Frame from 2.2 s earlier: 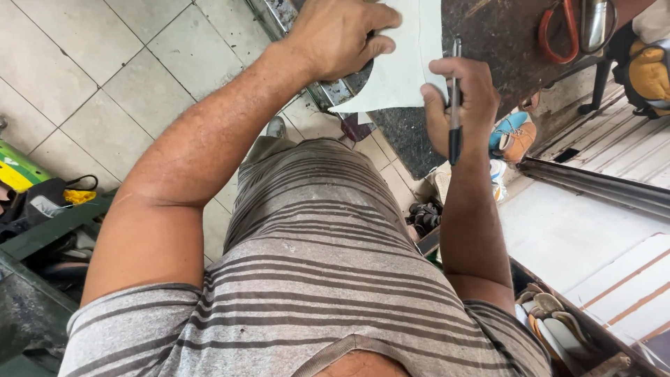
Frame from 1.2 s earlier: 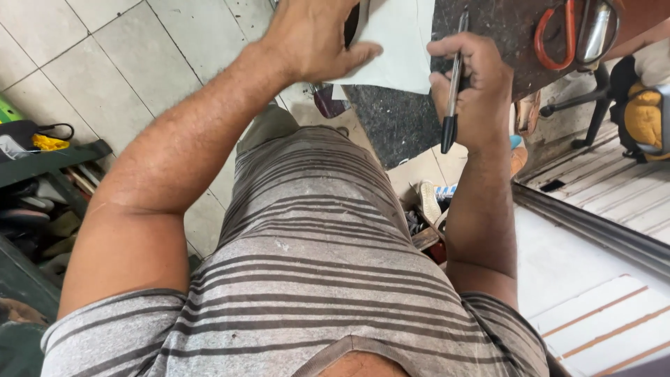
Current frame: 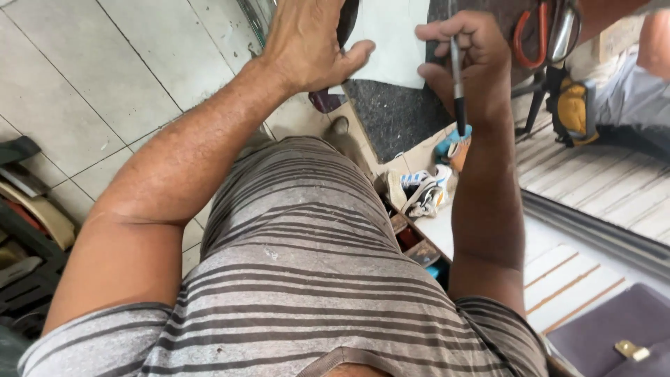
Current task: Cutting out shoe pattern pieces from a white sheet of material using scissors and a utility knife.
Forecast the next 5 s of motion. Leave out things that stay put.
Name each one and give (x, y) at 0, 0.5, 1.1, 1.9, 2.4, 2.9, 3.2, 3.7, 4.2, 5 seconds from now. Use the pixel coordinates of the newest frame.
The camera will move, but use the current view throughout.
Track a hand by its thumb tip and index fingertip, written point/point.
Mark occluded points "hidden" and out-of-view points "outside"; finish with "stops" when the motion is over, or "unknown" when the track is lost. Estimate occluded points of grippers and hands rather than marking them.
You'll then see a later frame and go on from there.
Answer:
clear ballpoint pen with black cap: (456, 67) (449, 54) (451, 53) (443, 59) (444, 57) (444, 55) (444, 57) (442, 54) (443, 54) outside
small white pattern template: (396, 40) (406, 38) (409, 37) (404, 45) (406, 37) (407, 34) (412, 41) (407, 43) (408, 26) outside
large white sheet with pointed curved edge: (381, 34) (425, 58) stops
left hand: (370, 45)/outside (375, 56)/outside (375, 61)/(366, 12) (377, 62)/(361, 21) (383, 61)/outside (381, 63)/(364, 4) (394, 49)/(372, 46) (399, 61)/(377, 31) (401, 59)/(383, 28) (425, 41)/outside
right hand: (417, 65)/(443, 31) (433, 62)/(429, 26) (436, 54)/(436, 32) (416, 66)/(439, 37) (419, 66)/(438, 36) (420, 63)/(436, 36) (421, 62)/(437, 33) (420, 63)/(435, 31) (422, 59)/(428, 31) outside

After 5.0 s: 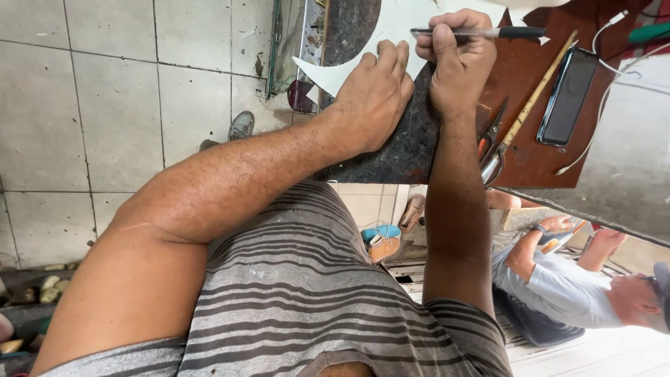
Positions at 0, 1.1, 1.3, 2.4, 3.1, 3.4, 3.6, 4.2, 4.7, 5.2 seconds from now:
clear ballpoint pen with black cap: (476, 32) (413, 20) (423, 14) hidden (415, 102) (415, 102) (429, 92) (471, 63) (430, 115) (427, 118)
small white pattern template: (403, 37) (379, 55) (381, 53) (378, 83) (363, 95) (364, 94) (397, 101) (399, 79) (384, 91) (385, 89)
left hand: (397, 109)/(403, 73) (393, 118)/(408, 77) (397, 114)/(410, 71) (356, 85)/(357, 62) (333, 95)/(332, 71) (334, 98)/(332, 75) (347, 133)/(352, 117) (377, 112)/(361, 94) (365, 102)/(360, 85) (364, 110)/(360, 85)
right hand: (442, 24)/(444, 23) (380, 36)/(379, 39) (391, 21)/(386, 29) (406, 80)/(430, 74) (388, 109)/(413, 128) (393, 107)/(417, 126) (427, 93)/(429, 99) (502, 66)/(476, 82) (390, 113)/(411, 90) (388, 118)/(411, 90)

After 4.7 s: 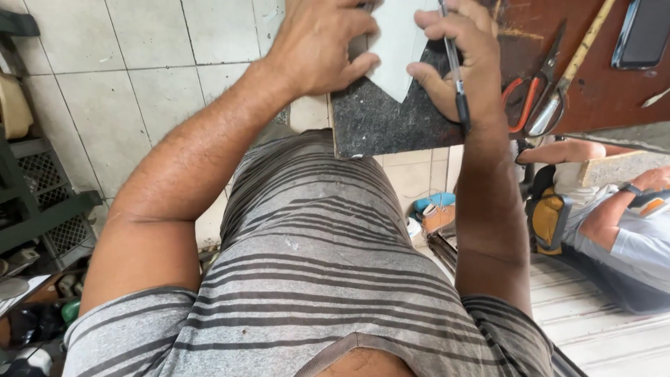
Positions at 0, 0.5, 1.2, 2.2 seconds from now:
right hand: (406, 68)/(428, 35) (403, 74)/(428, 36) (399, 80)/(427, 35) (407, 81)/(427, 31)

